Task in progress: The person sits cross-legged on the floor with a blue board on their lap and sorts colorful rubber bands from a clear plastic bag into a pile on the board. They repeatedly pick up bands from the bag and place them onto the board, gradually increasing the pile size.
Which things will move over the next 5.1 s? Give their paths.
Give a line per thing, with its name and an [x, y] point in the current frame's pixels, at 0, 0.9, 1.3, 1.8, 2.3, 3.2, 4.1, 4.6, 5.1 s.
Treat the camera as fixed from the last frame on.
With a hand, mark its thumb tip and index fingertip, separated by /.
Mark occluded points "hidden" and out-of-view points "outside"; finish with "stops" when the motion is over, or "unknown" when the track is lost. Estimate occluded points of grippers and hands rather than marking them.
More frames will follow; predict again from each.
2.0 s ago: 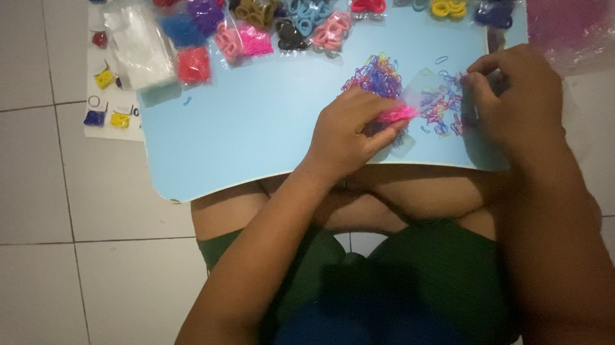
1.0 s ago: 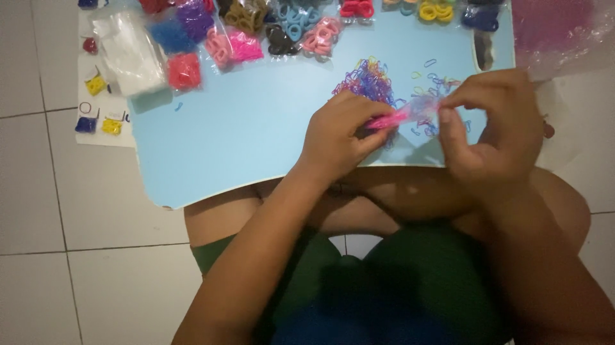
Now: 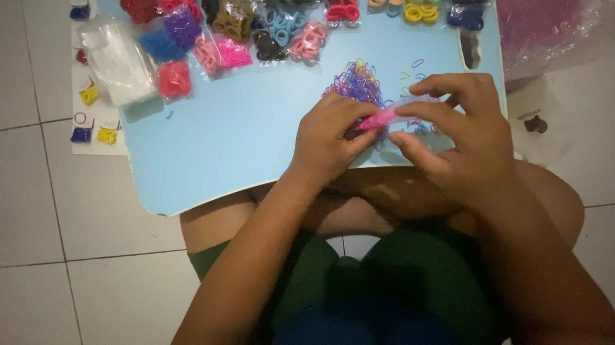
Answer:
clear bag of pink rubber bands: [382, 117] [357, 96] [355, 96] [338, 87] [347, 90] [347, 92] [348, 92] [353, 95] [342, 90]
left hand: [381, 129]/[378, 113] [365, 110]/[361, 101] [366, 110]/[360, 102] [348, 97]/[341, 85] [356, 102]/[351, 93] [359, 104]/[352, 93] [359, 103]/[354, 94] [364, 108]/[358, 96] [353, 102]/[347, 95]
right hand: [393, 130]/[398, 109] [442, 125]/[445, 126] [423, 121]/[423, 105] [427, 111]/[423, 106] [442, 97]/[436, 93] [440, 99]/[439, 91] [435, 101]/[438, 85] [432, 100]/[442, 81] [427, 102]/[424, 95]

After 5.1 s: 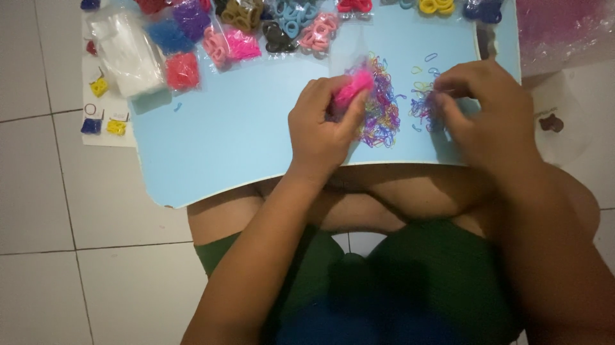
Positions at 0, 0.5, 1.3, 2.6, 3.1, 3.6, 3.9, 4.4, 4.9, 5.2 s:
clear bag of pink rubber bands: [352, 83] [341, 82] [311, 76] [336, 81] [383, 101] [387, 105] [384, 104] [330, 77] stops
large pile of multicolored rubber bands: [380, 105] [380, 105] [353, 100] [367, 90] [367, 90] [367, 90] [367, 90] [363, 95] stops
left hand: [363, 96]/[357, 88] [356, 91]/[346, 81] [321, 82]/[312, 74] [348, 88]/[342, 80] [378, 111]/[376, 97] [389, 114]/[379, 97] [384, 110]/[379, 96] [343, 83]/[333, 76] stops
right hand: [439, 97]/[436, 90] [368, 135]/[369, 123] [373, 131]/[374, 117] [403, 104]/[395, 101] [455, 92]/[459, 90] [446, 93]/[452, 82] [447, 94]/[449, 90] [377, 112]/[366, 103] [393, 113]/[376, 103] [387, 110]/[380, 101]

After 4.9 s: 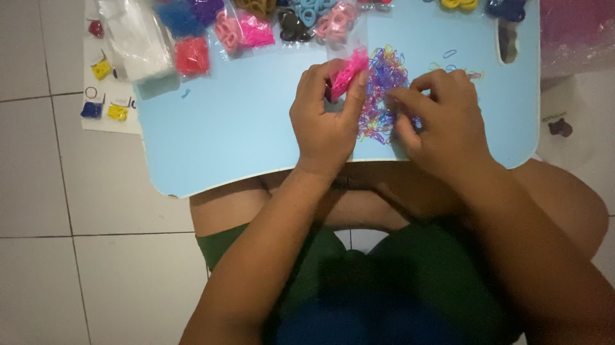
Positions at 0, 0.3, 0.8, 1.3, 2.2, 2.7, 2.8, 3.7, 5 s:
right hand: [406, 110]/[390, 99] [399, 107]/[393, 97] [384, 98]/[388, 93] [386, 120]/[371, 116] [395, 118]/[376, 100] [394, 113]/[378, 95] [404, 111]/[390, 91] [429, 110]/[401, 86] [427, 112]/[408, 108]

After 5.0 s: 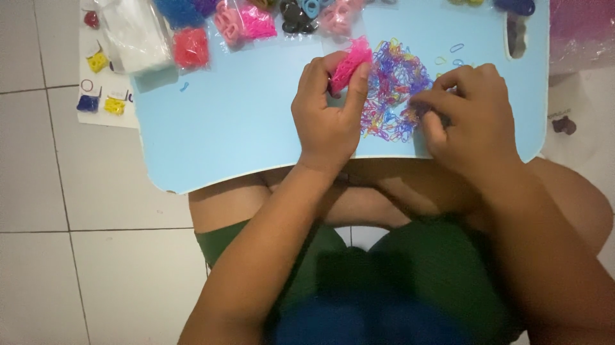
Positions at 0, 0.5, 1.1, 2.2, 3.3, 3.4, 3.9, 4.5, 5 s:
clear bag of pink rubber bands: [351, 60] [350, 60] [350, 60] [351, 61] [362, 67] [363, 67] [374, 58] [372, 46] [339, 86]
large pile of multicolored rubber bands: [393, 90] [393, 90] [391, 90] [389, 91] [405, 92] [405, 92] [413, 86] [408, 124] [408, 124]
small pile of multicolored rubber bands: hidden hidden hidden hidden [450, 106] [468, 135] stops
left hand: [363, 68]/[357, 61] [362, 67]/[356, 62] [363, 69]/[355, 61] [364, 70]/[356, 60] [373, 78]/[365, 69] [375, 76]/[366, 68] [385, 69]/[376, 59] [382, 56]/[376, 49] [348, 98]/[339, 87]
right hand: [431, 107]/[412, 103] [432, 108]/[411, 97] [404, 98]/[406, 91] [409, 93]/[411, 93] [463, 90]/[446, 87] [465, 99]/[454, 89] [449, 116]/[428, 91] [498, 90]/[488, 65] [517, 126]/[506, 108]

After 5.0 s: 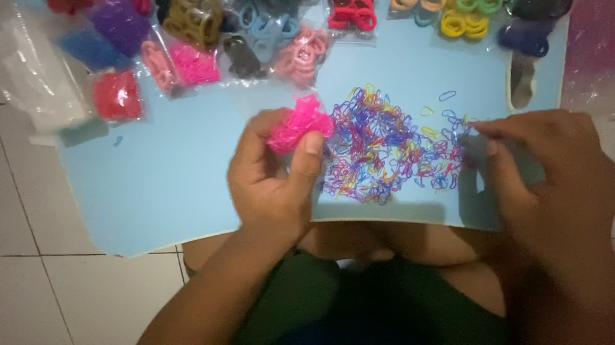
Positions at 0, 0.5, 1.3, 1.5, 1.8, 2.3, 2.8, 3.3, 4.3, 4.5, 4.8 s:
clear bag of pink rubber bands: [300, 123] [352, 33] [375, 68] [372, 67] [358, 66] [363, 68] [375, 72] [378, 71] [369, 69] stops
left hand: [312, 137]/[301, 123] [365, 54]/[357, 17] [383, 86]/[376, 66] [380, 85]/[373, 58] [369, 79]/[361, 58] [373, 81]/[367, 66] [384, 88]/[374, 71] [387, 88]/[377, 71] [381, 86]/[376, 66] stops
right hand: [495, 143]/[483, 124] [502, 152]/[502, 142] [475, 139]/[479, 135] [488, 133]/[479, 124] [477, 176]/[475, 165] [481, 171]/[480, 169] [482, 166]/[482, 173] [474, 154]/[473, 162] [469, 150]/[466, 145] [468, 142]/[465, 142] [480, 149]/[461, 143]

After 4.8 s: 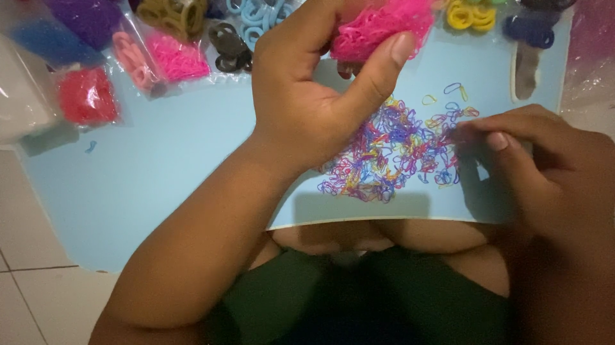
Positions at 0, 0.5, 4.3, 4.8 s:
clear bag of pink rubber bands: [383, 29] [312, 9] outside [452, 1]
large pile of multicolored rubber bands: [374, 153] [356, 145] [350, 181] [350, 181]
small pile of multicolored rubber bands: [446, 143] [399, 131] hidden hidden
left hand: [397, 48]/[391, 23] outside/[325, 32] [456, 21]/[452, 2] [463, 23]/[464, 0]
right hand: [492, 134]/[471, 127] [393, 151]/[429, 79] unknown

